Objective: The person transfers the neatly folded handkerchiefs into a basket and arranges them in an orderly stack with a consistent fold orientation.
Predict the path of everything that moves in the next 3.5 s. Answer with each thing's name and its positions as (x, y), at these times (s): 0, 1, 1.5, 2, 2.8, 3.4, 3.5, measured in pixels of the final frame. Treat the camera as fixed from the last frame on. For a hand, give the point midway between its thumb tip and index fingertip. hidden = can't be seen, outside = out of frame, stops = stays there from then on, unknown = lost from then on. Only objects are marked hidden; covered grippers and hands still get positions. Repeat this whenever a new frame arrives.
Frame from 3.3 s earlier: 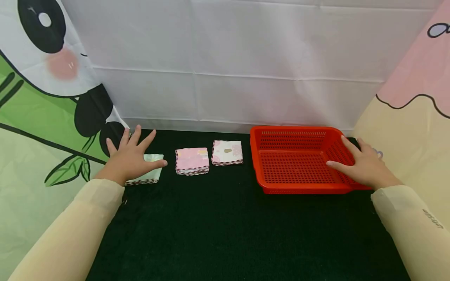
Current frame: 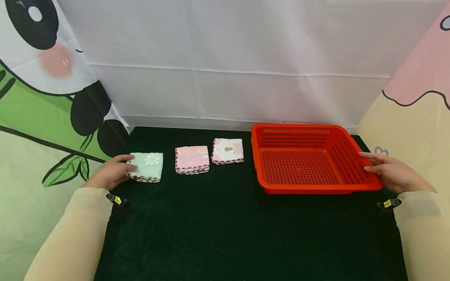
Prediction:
mint green floral handkerchief: (146, 166) (153, 157) (171, 153) (191, 150) (229, 151) (254, 146) (259, 145)
left hand: (131, 161) (138, 150) (155, 144) (175, 142) (210, 146) (236, 141) (240, 140)

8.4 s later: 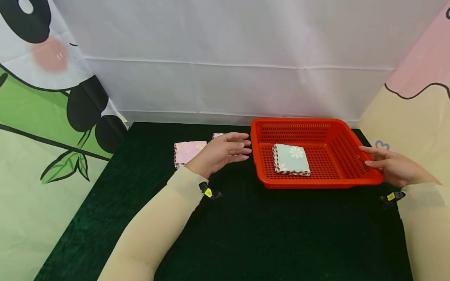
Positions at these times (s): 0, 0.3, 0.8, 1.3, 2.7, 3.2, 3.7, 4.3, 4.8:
pink folded handkerchief: (188, 152) (188, 152) (188, 152) (188, 152) (195, 153) (195, 153) (193, 152) (196, 148) (203, 149)
left hand: (240, 140) (211, 145) (177, 147) (166, 148) (176, 146) (177, 145) (177, 144) (178, 140) (185, 140)

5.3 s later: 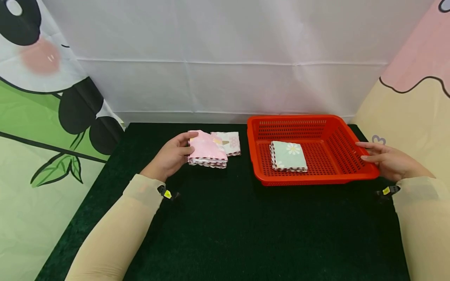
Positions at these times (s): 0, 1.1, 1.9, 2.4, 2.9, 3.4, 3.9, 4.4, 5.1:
pink folded handkerchief: (207, 148) (229, 144) (257, 139) (275, 132) (287, 132) (302, 133) (313, 133) (311, 145) (300, 157)
left hand: (191, 140) (212, 135) (239, 128) (256, 121) (269, 121) (286, 121) (298, 120) (300, 131) (290, 140)

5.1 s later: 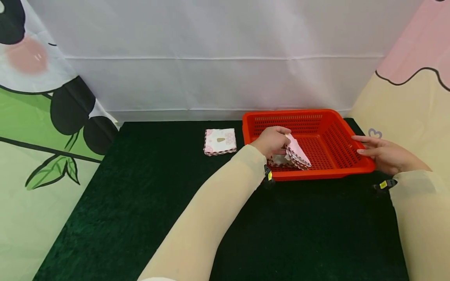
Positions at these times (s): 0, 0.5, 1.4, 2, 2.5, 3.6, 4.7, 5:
pink folded handkerchief: (296, 152) (291, 153) (283, 156) stops
left hand: (285, 136) (274, 135) (227, 126) (192, 136) (190, 136) (197, 134) (207, 134) (209, 133)

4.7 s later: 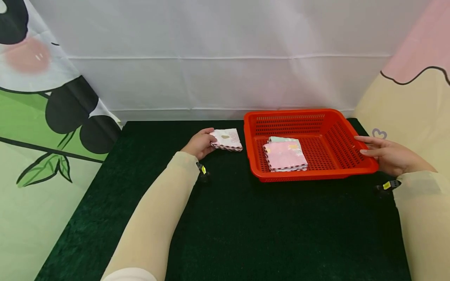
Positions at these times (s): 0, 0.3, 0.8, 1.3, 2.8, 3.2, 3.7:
white patterned handkerchief: (226, 139) (227, 139) (227, 140) (222, 137) (228, 135) (237, 132) (256, 137)
left hand: (209, 134) (211, 132) (211, 133) (209, 130) (212, 126) (220, 123) (240, 126)

